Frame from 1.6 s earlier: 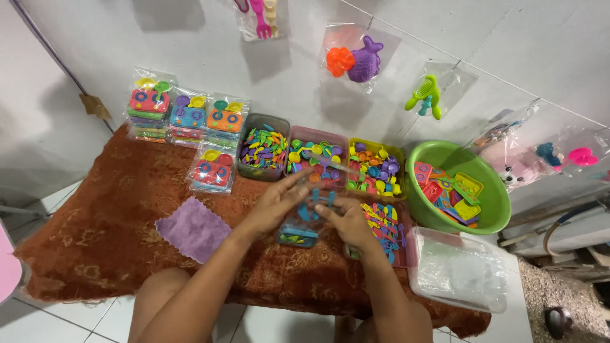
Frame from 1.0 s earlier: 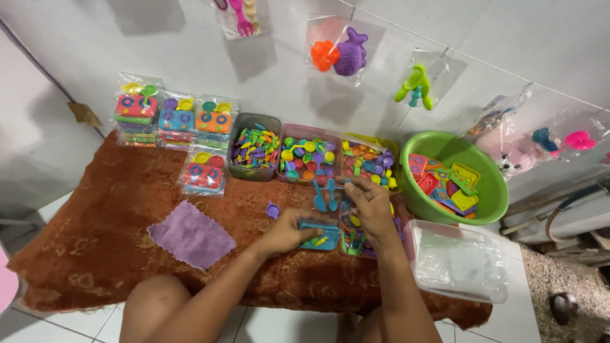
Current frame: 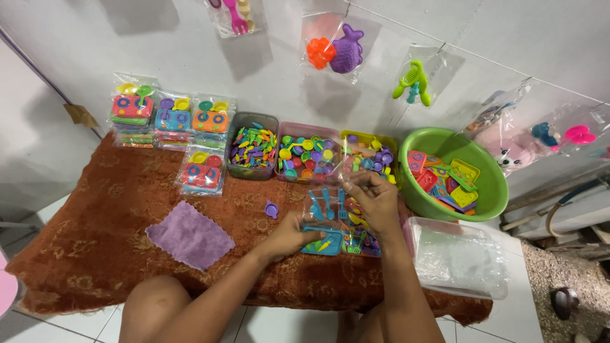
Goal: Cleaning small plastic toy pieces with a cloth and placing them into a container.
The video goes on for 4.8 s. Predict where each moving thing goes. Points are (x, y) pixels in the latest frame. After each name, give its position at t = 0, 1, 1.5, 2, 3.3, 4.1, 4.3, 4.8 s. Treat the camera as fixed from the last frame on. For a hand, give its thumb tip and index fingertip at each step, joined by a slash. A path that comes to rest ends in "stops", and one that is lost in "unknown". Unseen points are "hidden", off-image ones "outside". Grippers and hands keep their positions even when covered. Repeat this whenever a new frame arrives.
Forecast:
clear plastic bag with blue toy stove set: (325, 217) (322, 211) (325, 211) (326, 210) (326, 208) (312, 201) (300, 210) (263, 184)
left hand: (325, 238)/(328, 226) (322, 227)/(324, 217) (320, 227)/(323, 219) (319, 229)/(326, 213) (325, 228)/(328, 208) (306, 192)/(311, 181) (289, 185)/(294, 175) (260, 176)/(268, 166)
right hand: (347, 183)/(348, 183) (342, 187)/(342, 190) (347, 184)/(348, 178) (343, 185)/(347, 180) (327, 196)/(329, 189) (318, 199)/(317, 195) (307, 213)/(309, 196) (313, 234)/(315, 223)

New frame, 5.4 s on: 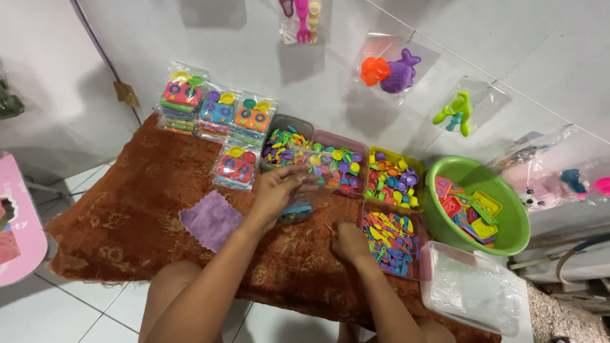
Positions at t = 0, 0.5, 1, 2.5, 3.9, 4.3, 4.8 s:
clear plastic bag with blue toy stove set: (303, 191) (324, 203) (341, 228) (344, 221) (339, 241) (335, 229) (334, 230)
orange toy frying pan: (332, 229) (366, 206) (374, 197) (364, 226) (364, 226) (388, 195) (368, 205)
left hand: (299, 180)/(308, 167) (326, 196)/(332, 184) (349, 221)/(353, 210) (342, 210)/(346, 206) (341, 217)/(342, 210) (341, 221)/(339, 216) (342, 222)/(339, 216)
right hand: (336, 240)/(337, 233) (357, 210)/(367, 213) (366, 207)/(373, 199) (375, 219)/(366, 221) (371, 218)/(361, 211) (376, 205)/(388, 187) (367, 208)/(368, 200)

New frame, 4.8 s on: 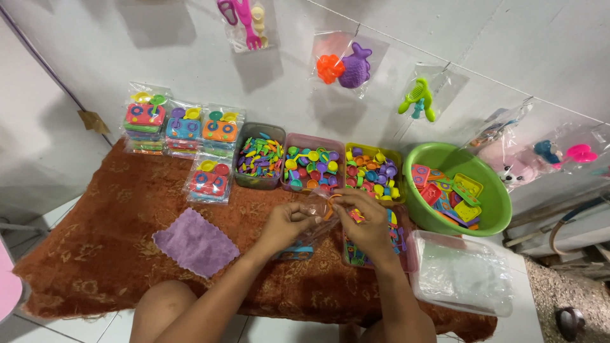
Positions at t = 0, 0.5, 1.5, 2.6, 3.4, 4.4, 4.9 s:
orange toy frying pan: (333, 203) (331, 206) (336, 204) hidden (345, 192) (330, 202) (319, 218)
left hand: (316, 223)/(313, 216) (318, 223)/(317, 211) (318, 225)/(317, 215) (304, 217)/(302, 202) (314, 229)/(312, 217) (321, 231)/(318, 211) (312, 226)/(317, 212)
right hand: (334, 206)/(334, 198) (337, 204)/(335, 194) (344, 200)/(340, 194) (287, 220)/(283, 210) (347, 196)/(352, 178) (330, 211)/(329, 197) (319, 211)/(332, 181)

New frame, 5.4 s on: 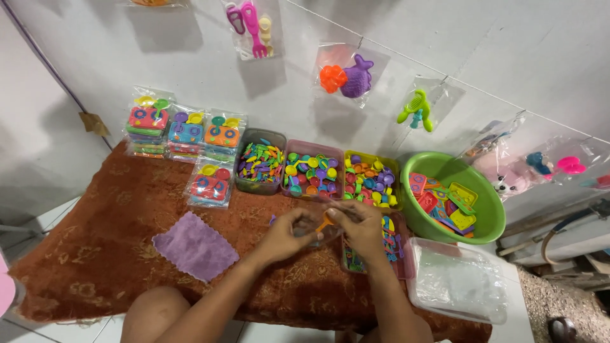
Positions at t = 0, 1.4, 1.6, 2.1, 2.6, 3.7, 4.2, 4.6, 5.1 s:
clear plastic bag with blue toy stove set: (316, 230) (316, 231) (314, 230) (273, 195) (268, 198) (310, 235) (316, 244) (317, 249) (317, 244)
orange toy frying pan: (326, 221) (325, 220) (323, 223) (278, 191) (276, 193) (318, 239) (319, 257) stops
small purple toy pot: (273, 220) (273, 220) (273, 220) (273, 220) (269, 231) (354, 195) (369, 197) (372, 191) (365, 197)
left hand: (318, 238)/(316, 219) (318, 236)/(319, 222) (310, 226)/(316, 220) (268, 190)/(270, 186) (264, 191)/(266, 194) (305, 233)/(308, 230) (309, 250)/(311, 251) stops
right hand: (326, 211)/(329, 203) (329, 214)/(328, 207) (328, 213)/(329, 208) (291, 224)/(293, 217) (273, 242)/(272, 238) (345, 204)/(349, 193) (361, 195)/(367, 190) (361, 195)/(368, 188) (360, 195)/(370, 183)

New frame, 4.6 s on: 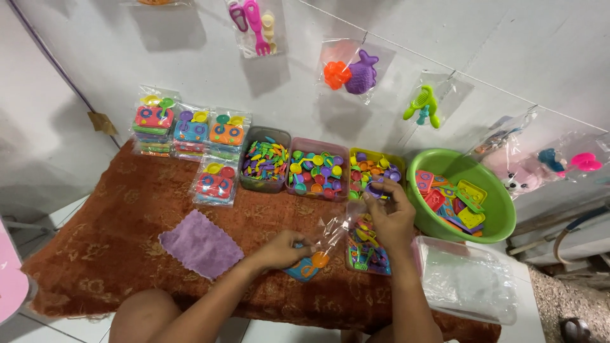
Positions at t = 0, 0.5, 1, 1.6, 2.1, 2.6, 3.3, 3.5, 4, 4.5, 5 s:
clear plastic bag with blue toy stove set: (320, 248) (321, 242) (313, 244) (312, 245) (319, 242) (330, 229) (337, 234) (331, 233) (340, 213) (344, 214) (346, 221)
orange toy frying pan: (320, 260) (320, 257) (314, 256) (314, 258) (319, 253) (332, 242) (342, 243) (338, 240) (349, 221) (357, 218) (358, 223)
small purple toy pot: (376, 189) (369, 194) (359, 199) (346, 206) (340, 221) (339, 214) (351, 213) (344, 206) (345, 190) (347, 201) (348, 209)
left hand: (313, 251)/(314, 252) (313, 249)/(313, 249) (310, 249)/(309, 250) (306, 254)/(312, 247) (311, 254)/(312, 237) (319, 242)/(326, 227) (330, 245)/(334, 228) (326, 243)/(329, 226) (335, 224)/(338, 207) (336, 224)/(343, 211) (340, 226)/(345, 212)
right hand: (364, 193)/(371, 186) (363, 193)/(373, 181) (362, 198)/(366, 189) (358, 197)/(355, 194) (354, 198)/(348, 195) (377, 185)/(400, 179) (353, 193)/(357, 193) (351, 192)/(355, 175) (357, 182)/(363, 173) (363, 185)/(359, 171) (352, 195)/(351, 191)

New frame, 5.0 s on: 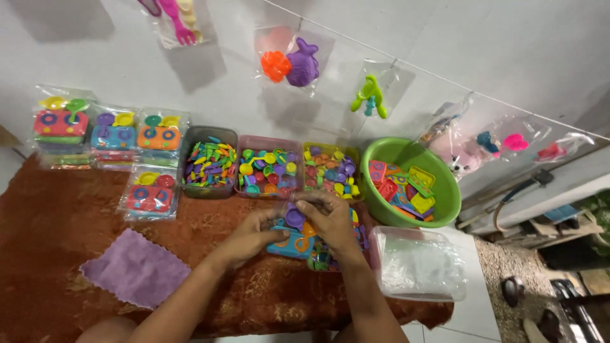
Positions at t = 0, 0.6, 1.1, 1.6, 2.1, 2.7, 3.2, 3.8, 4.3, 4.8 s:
clear plastic bag with blue toy stove set: (295, 229) (286, 232) (283, 230) (275, 216) (278, 212) (280, 212) (286, 217) (279, 213) (271, 211) (265, 214)
orange toy frying pan: (308, 230) (298, 234) (293, 239) (289, 209) (295, 206) (295, 213) (302, 219) (290, 219) (283, 215) (274, 214)
small purple toy pot: (295, 217) (284, 223) (280, 223) (270, 207) (273, 204) (274, 208) (282, 218) (272, 216) (264, 213) (257, 213)
left hand: (290, 235)/(295, 219) (284, 239)/(290, 220) (286, 239)/(289, 215) (264, 204)/(268, 193) (264, 192)/(274, 194) (264, 191)/(272, 193) (278, 205)/(279, 194) (260, 202)/(261, 198) (254, 206)/(254, 195) (247, 206)/(246, 204)
right hand: (298, 202)/(297, 197) (284, 207)/(290, 206) (272, 206)/(281, 203) (270, 227)/(281, 197) (278, 219)/(286, 193) (299, 202)/(297, 198) (312, 196)/(308, 198) (303, 202)/(307, 195) (290, 203)/(295, 196) (287, 205)/(289, 201)

